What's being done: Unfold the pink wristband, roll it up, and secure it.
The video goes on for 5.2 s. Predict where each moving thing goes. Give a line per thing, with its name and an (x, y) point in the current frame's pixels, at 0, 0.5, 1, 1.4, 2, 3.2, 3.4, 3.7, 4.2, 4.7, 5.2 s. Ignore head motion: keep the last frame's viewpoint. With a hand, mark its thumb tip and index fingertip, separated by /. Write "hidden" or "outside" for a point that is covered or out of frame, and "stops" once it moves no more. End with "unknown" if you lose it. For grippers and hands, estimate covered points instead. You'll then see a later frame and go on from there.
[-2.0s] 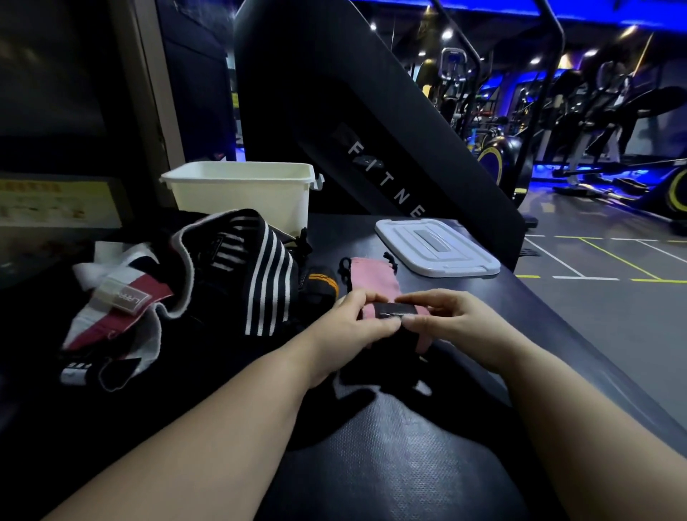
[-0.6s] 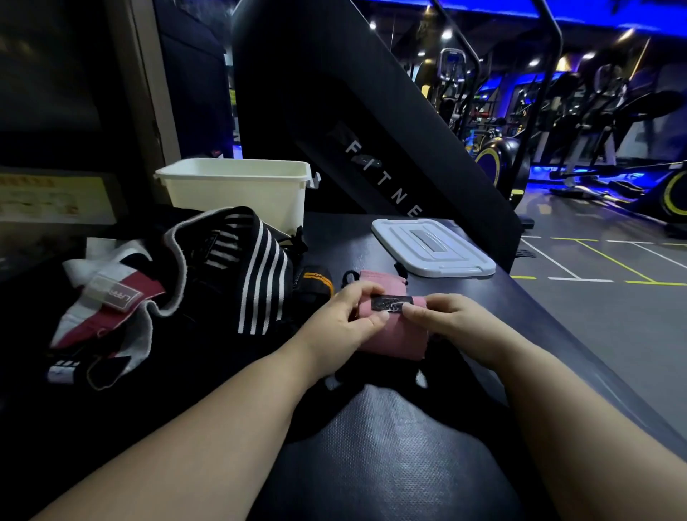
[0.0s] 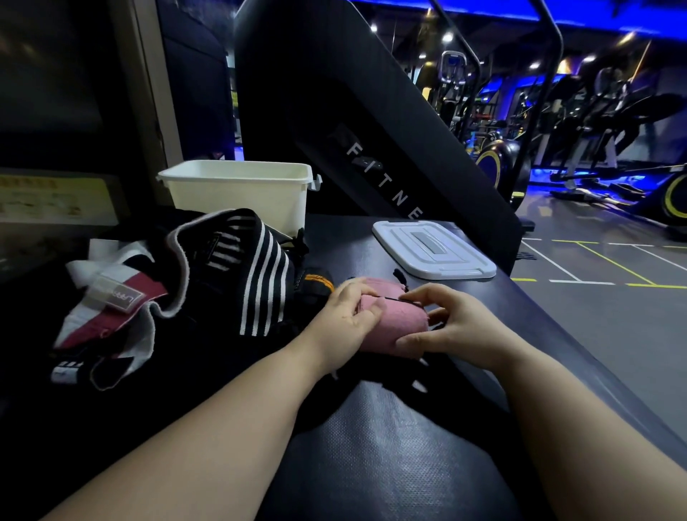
pink wristband with black loops: (393, 320) (395, 320) (398, 322) (401, 324) (399, 321) (384, 322) (383, 324) (388, 331) (397, 341) (396, 340) (379, 320)
left hand: (382, 302)/(382, 292) (384, 299)/(380, 299) (390, 297)/(382, 287) (396, 311)/(376, 285) (371, 302)/(356, 310) (400, 346)/(373, 278) (400, 359)/(377, 284) (401, 372)/(390, 299) (404, 382)/(403, 307) (404, 381)/(399, 307) (404, 344)/(371, 288)
right hand: (395, 349)/(398, 303) (398, 345)/(399, 295) (401, 297)/(405, 309) (407, 287)/(416, 324) (406, 284)/(414, 307) (403, 350)/(410, 311) (409, 340)/(410, 316) (411, 281)/(412, 300) (413, 281)/(413, 297) (424, 285)/(440, 303) (402, 322)/(412, 320)

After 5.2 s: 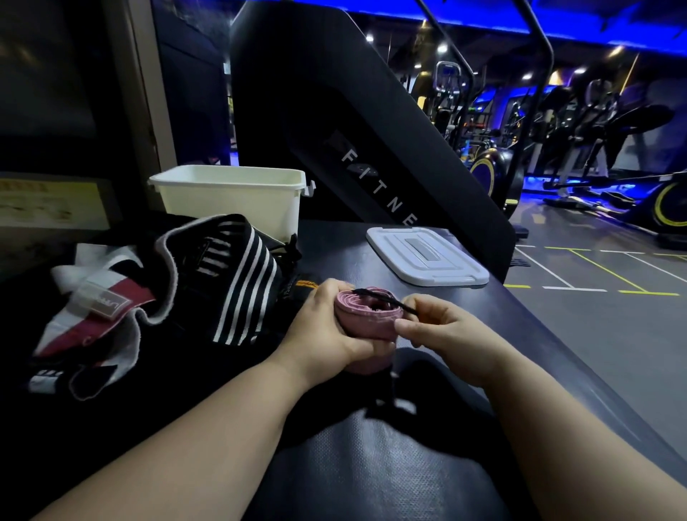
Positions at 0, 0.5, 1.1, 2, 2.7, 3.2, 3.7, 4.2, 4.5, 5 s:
left hand: (395, 352)/(362, 294) (389, 353)/(367, 289) (381, 322)/(356, 279) (381, 339)/(368, 291) (382, 335)/(364, 291) (389, 338)/(377, 295) (393, 320)/(372, 292) (377, 313)/(364, 289) (379, 315)/(356, 283) (363, 310)/(368, 298)
right hand: (393, 329)/(403, 327) (389, 318)/(399, 308) (393, 321)/(385, 317) (388, 316)/(397, 326) (390, 318)/(383, 317) (387, 326)/(391, 316) (386, 331)/(391, 313) (384, 331)/(386, 315) (392, 319)/(389, 321) (389, 320)/(391, 324)

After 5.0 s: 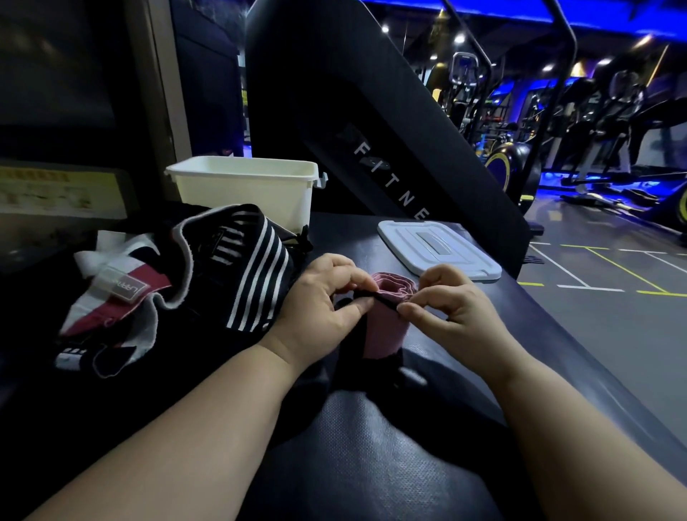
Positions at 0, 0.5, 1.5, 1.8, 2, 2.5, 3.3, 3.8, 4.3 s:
left hand: (373, 299)/(379, 288) (365, 312)/(370, 296) (356, 300)/(365, 288) (345, 297)/(348, 282) (349, 299)/(345, 286) (373, 301)/(369, 266) (376, 321)/(376, 282) (381, 324)/(378, 284) (353, 275)/(361, 292)
right hand: (399, 310)/(401, 314) (391, 317)/(395, 322) (389, 311)/(389, 312) (393, 321)/(377, 291) (396, 314)/(387, 278) (388, 316)/(386, 277) (391, 320)/(382, 292) (389, 320)/(387, 290) (397, 294)/(388, 287)

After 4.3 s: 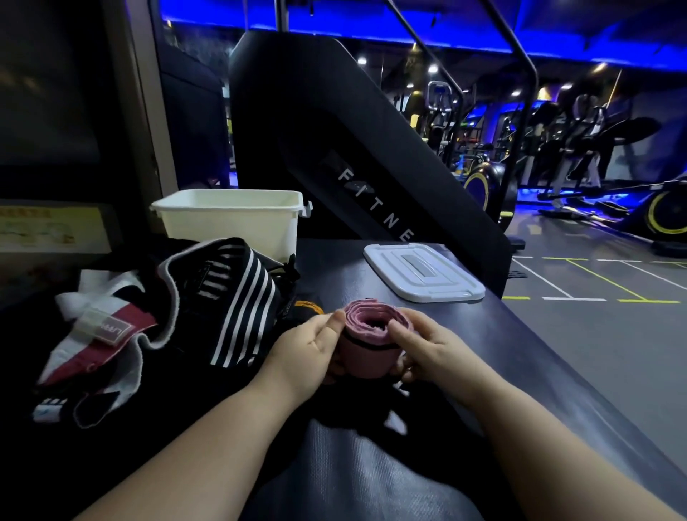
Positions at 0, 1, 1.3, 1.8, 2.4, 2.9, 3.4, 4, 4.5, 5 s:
pink wristband with black loops: (372, 338) (373, 344) (373, 344) (378, 345) (384, 352) (381, 367) (384, 370) (386, 375) (389, 378) (384, 382)
left hand: (339, 307)/(348, 322) (377, 372)/(352, 318) (342, 308)/(344, 298) (365, 336)/(355, 316) (357, 329)/(350, 334) (345, 324)/(357, 331) (348, 343)/(349, 329) (321, 315)/(316, 310) (346, 318)/(352, 314) (316, 310)/(332, 308)
right hand: (383, 324)/(374, 317) (383, 344)/(396, 312) (394, 335)/(429, 295) (399, 334)/(392, 314) (397, 375)/(387, 321) (401, 398)/(380, 340) (407, 393)/(389, 336) (403, 393)/(358, 341) (410, 406)/(371, 351) (406, 413)/(365, 355)

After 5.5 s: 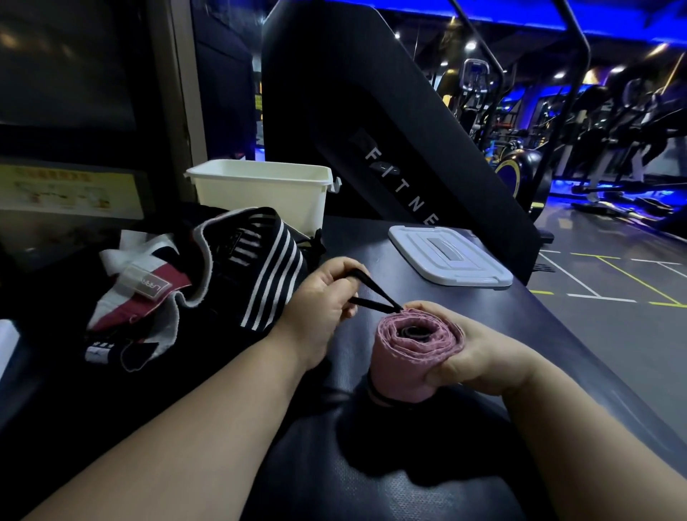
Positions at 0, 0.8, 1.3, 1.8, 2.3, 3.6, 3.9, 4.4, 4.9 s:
pink wristband with black loops: (411, 356) (409, 343) (404, 349) (410, 327) (410, 322) (404, 325) (413, 332) (410, 334) (406, 326)
left hand: (358, 281)/(368, 277) (359, 277)/(367, 277) (350, 274)/(349, 261) (387, 309)/(383, 309) (387, 315)/(384, 314) (385, 307)/(383, 308) (387, 333)/(392, 317) (402, 336)/(395, 318) (398, 322)/(384, 310)
right hand: (432, 387)/(394, 330) (426, 374)/(397, 315) (421, 382)/(391, 322) (411, 349)/(406, 303) (407, 343)/(412, 283) (416, 355)/(412, 292) (424, 371)/(418, 292) (411, 351)/(403, 302) (406, 341)/(404, 297)

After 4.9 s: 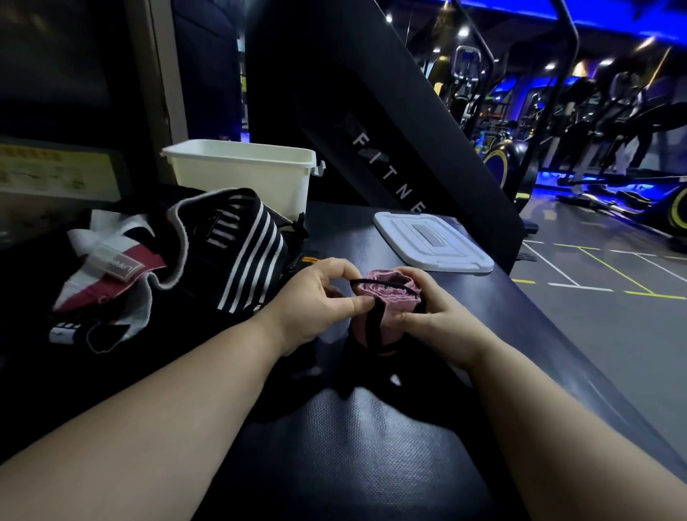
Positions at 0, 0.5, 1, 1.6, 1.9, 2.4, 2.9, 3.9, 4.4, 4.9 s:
pink wristband with black loops: (384, 308) (383, 309) (382, 305) (384, 305) (383, 302) (382, 297) (380, 299) (377, 297) (380, 295) (385, 296)
left hand: (376, 304)/(363, 293) (380, 299)/(362, 294) (368, 288)/(359, 287) (370, 292)/(365, 286) (368, 283)/(362, 283) (366, 282)/(363, 279) (367, 281)/(363, 280) (359, 290)/(357, 276) (375, 290)/(360, 272) (380, 301)/(366, 272)
right hand: (383, 323)/(383, 280) (380, 319)/(380, 275) (377, 304)/(380, 273) (379, 300)/(381, 272) (374, 295)/(381, 271) (375, 289)/(383, 268) (375, 288)/(380, 265) (377, 301)/(382, 263) (374, 289)/(390, 272) (379, 322)/(389, 267)

